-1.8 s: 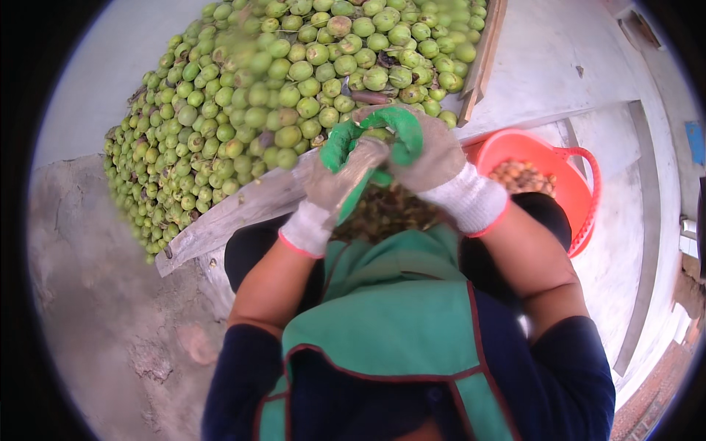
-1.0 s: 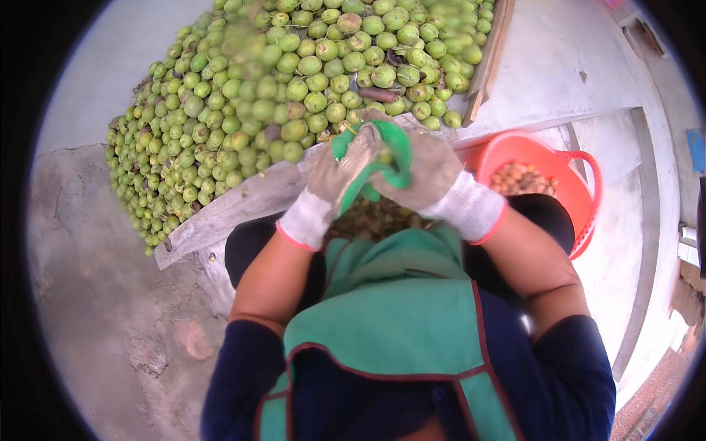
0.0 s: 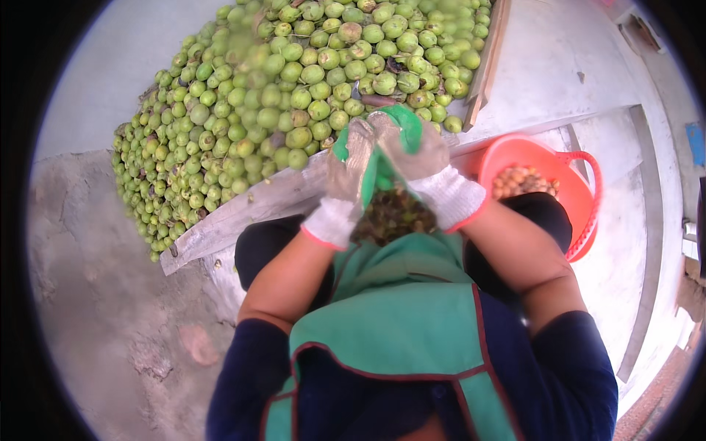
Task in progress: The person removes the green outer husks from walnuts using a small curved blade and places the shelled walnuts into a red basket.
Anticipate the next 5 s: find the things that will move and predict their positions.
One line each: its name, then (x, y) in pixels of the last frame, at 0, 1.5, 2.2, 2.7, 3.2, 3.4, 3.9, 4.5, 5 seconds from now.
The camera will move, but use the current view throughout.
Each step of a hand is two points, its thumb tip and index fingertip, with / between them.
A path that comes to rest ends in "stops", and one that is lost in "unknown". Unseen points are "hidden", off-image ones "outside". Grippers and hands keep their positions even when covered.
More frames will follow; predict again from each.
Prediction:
left hand: (378, 156)/(375, 129) (392, 168)/(404, 153) (389, 149)/(398, 152) (429, 183)/(408, 170) (405, 123)/(395, 105) (362, 16)/outside outside outside (308, 16)/(299, 10)
right hand: (376, 128)/(382, 113) (379, 188)/(373, 134) (432, 165)/(417, 128) (505, 151)/(510, 133) (433, 141)/(438, 126) (431, 140)/(428, 116) (440, 131)/(435, 106) (431, 131)/(430, 113) (350, 6)/outside

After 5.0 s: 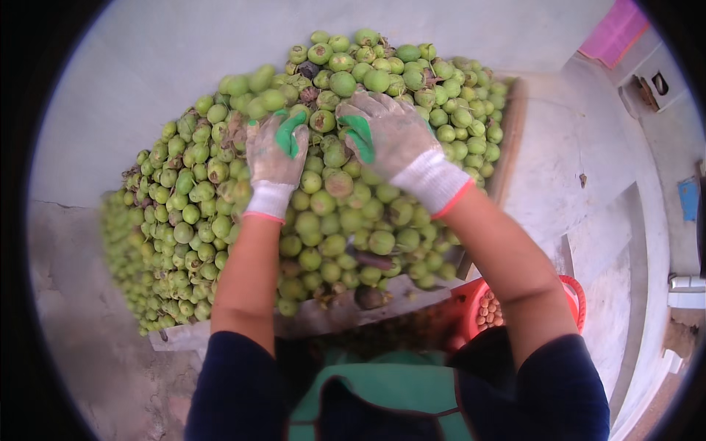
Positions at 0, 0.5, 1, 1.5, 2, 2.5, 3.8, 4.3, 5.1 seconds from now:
pale husked walnut: hidden (361, 91) (367, 84) (374, 77) (381, 69) hidden hidden hidden hidden
right hand: (353, 137)/(349, 112) (395, 81)/(398, 65) (361, 86)/(364, 78) (359, 94)/(367, 86) (375, 88)/(380, 68) (521, 275)/(529, 260) (367, 75)/(367, 71) (371, 77)/(370, 71) (493, 196)/(493, 173)

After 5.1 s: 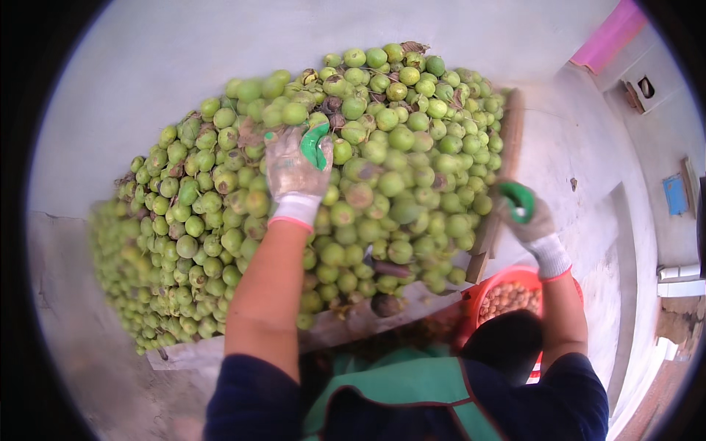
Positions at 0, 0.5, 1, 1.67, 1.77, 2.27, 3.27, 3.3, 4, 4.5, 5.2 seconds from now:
walnut with yellow-green husk: hidden hidden hidden hidden hidden (447, 280) (419, 365) (420, 366) (422, 373) hidden hidden
left hand: (327, 141)/(309, 127) (337, 140)/(329, 127) (336, 138)/(327, 125) (345, 140)/(332, 127) (338, 139)/(326, 127) (330, 158)/(321, 141) (391, 358)/(403, 342) (388, 358)/(402, 342) (403, 375)/(404, 353) (402, 365)/(407, 354) (405, 334)/(396, 317)
right hand: (504, 204)/(503, 183) (324, 80)/(323, 76) (332, 58)/(328, 53) (321, 73)/(330, 60) (315, 65)/(325, 52) (449, 294)/(446, 262) (419, 392)/(420, 368) (420, 393)/(422, 368) (421, 392)/(419, 371) (418, 389)/(417, 365) (488, 328)/(492, 311)

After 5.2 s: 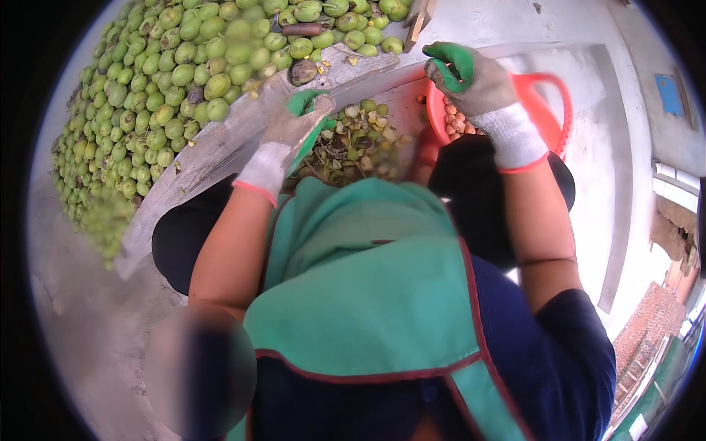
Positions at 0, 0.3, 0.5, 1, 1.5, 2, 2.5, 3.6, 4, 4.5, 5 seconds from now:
walnut with green husk: hidden hidden hidden hidden hidden hidden hidden hidden hidden (294, 20) (324, 62)
left hand: (328, 95)/(324, 94) (331, 164)/(321, 140) (333, 150)/(329, 142) (346, 161)/(337, 147) (359, 148)/(364, 133) (306, 99)/(297, 96) (207, 61)/(198, 55) (133, 9)/(121, 15) unknown
right hand: (430, 64)/(434, 53) (413, 155)/(415, 140) (402, 170)/(402, 166) (388, 179)/(388, 178) (467, 117)/(472, 114) (287, 104)/(283, 87) (284, 48)/(287, 29) (293, 40)/(288, 22) (306, 44)/(295, 21) (287, 49)/outside (318, 90)/(300, 18)

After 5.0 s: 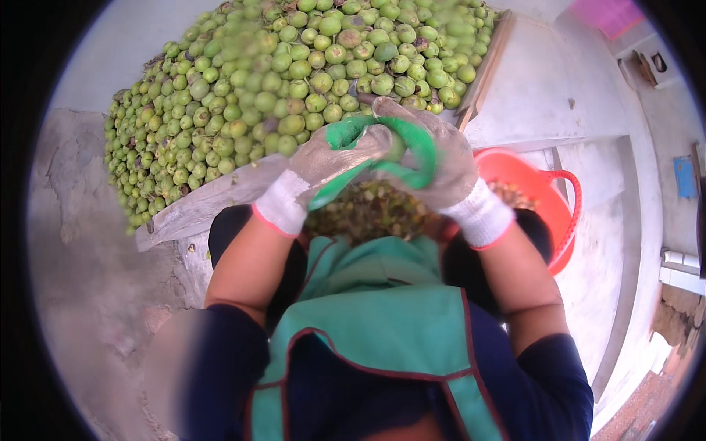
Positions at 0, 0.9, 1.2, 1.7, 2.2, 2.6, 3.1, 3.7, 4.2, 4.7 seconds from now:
walnut with green husk: (390, 146) (389, 154) (397, 165) (395, 150) (386, 180) hidden hidden hidden hidden hidden
left hand: (378, 142)/(385, 133) (370, 159)/(381, 144) (372, 169)/(379, 153) (362, 140)/(376, 132) (377, 187)/(371, 163) (377, 174)/(380, 163) (383, 176)/(376, 165) (383, 154)/(382, 149) (384, 152)/(390, 137) (383, 155)/(387, 142)
right hand: (382, 167)/(384, 109) (380, 176)/(373, 129) (379, 176)/(369, 117) (392, 175)/(384, 124) (390, 193)/(376, 157) (393, 186)/(388, 150) (390, 158)/(388, 134) (397, 132)/(402, 108) (457, 102)/(487, 105) (464, 105)/(488, 111)

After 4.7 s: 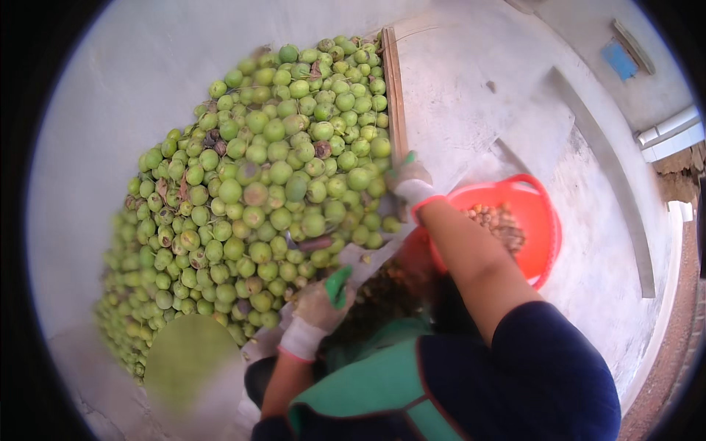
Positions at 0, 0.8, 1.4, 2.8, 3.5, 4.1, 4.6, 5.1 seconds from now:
brown walnut with husk remnants: hidden hidden hidden hidden (339, 56) (333, 326) (333, 321) (359, 332)
left hand: (351, 290)/(346, 271) (345, 293)/(342, 272) (340, 278)/(334, 252) (224, 155)/(213, 129) (228, 147)/(215, 126) (312, 317)/(331, 290) (322, 317)/(326, 292) (363, 345)/(358, 318)
right hand: (392, 172)/(416, 158) (384, 172)/(409, 158) (403, 135)/(428, 130) (353, 41)/(355, 36) (344, 59)/(337, 37) (339, 352)/(311, 329) (351, 353)/(333, 318) (363, 349)/(341, 326)

